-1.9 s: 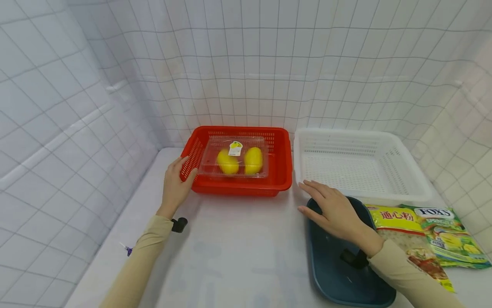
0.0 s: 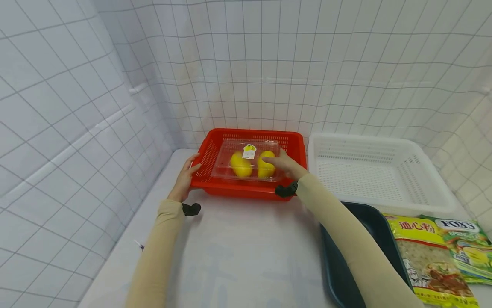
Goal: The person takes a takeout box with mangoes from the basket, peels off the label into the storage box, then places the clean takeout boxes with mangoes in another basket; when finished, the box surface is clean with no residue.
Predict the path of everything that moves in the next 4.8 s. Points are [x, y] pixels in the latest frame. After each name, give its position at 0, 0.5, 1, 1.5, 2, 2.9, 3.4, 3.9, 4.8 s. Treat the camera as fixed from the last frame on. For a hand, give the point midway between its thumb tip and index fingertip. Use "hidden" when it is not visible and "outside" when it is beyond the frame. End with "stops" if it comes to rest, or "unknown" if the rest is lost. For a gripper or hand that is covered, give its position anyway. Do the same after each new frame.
clear takeout box with mangoes: [247, 160] [247, 161] [253, 150] [270, 178] [278, 227] [260, 257] [261, 253] stops
white and yellow mango label: [249, 151] [249, 154] [255, 140] [275, 172] [283, 217] [262, 245] [263, 242] stops
left hand: [192, 159] [192, 159] [191, 158] [192, 158] [192, 158] [193, 158] [190, 157] [208, 193] [239, 242]
right hand: [263, 153] [267, 156] [276, 146] [304, 177] [315, 218] [293, 250] [294, 249] [293, 247] [296, 235]

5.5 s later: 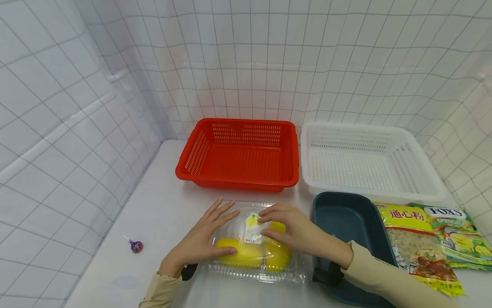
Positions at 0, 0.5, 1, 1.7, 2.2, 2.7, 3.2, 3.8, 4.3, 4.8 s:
white and yellow mango label: [254, 228] [253, 227] [253, 227] [253, 227] [253, 226] [253, 225] [255, 218] [278, 203] [325, 195] [342, 216]
right hand: [252, 229] [248, 236] [247, 237] [248, 236] [248, 236] [247, 234] [251, 226] [274, 208] [322, 204] [340, 221]

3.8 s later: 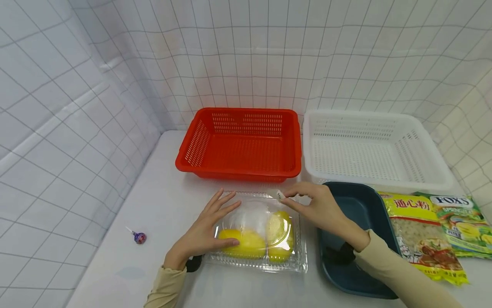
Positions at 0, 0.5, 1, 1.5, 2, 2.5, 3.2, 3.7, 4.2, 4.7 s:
white and yellow mango label: [281, 196] [329, 187] [346, 208] [342, 220] [343, 224] [343, 225] [343, 225] [343, 227] [345, 229] [345, 231]
right hand: [276, 201] [325, 196] [343, 213] [341, 224] [340, 230] [340, 233] [341, 230] [337, 235] stops

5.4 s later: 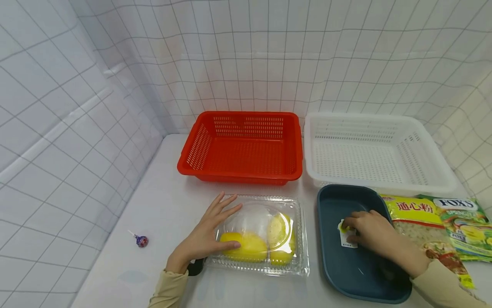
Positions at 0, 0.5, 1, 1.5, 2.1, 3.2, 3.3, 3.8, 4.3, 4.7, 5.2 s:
clear takeout box with mangoes: hidden hidden [257, 235] [256, 235] [257, 235] [258, 234] [258, 233] [257, 233] [256, 232] [251, 223] [260, 175]
right hand: [336, 235] [352, 220] [427, 156] [428, 164] [423, 168] stops

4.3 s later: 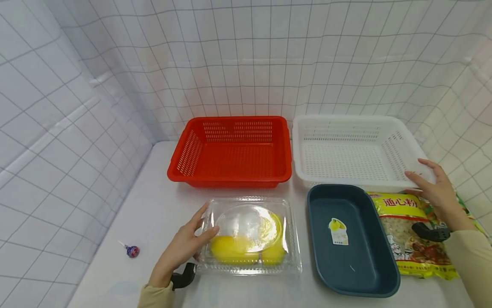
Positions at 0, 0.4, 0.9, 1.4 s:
clear takeout box with mangoes: [249, 235] [243, 226] [250, 178] [292, 136]
left hand: [206, 215] [196, 204] [200, 162] [242, 124]

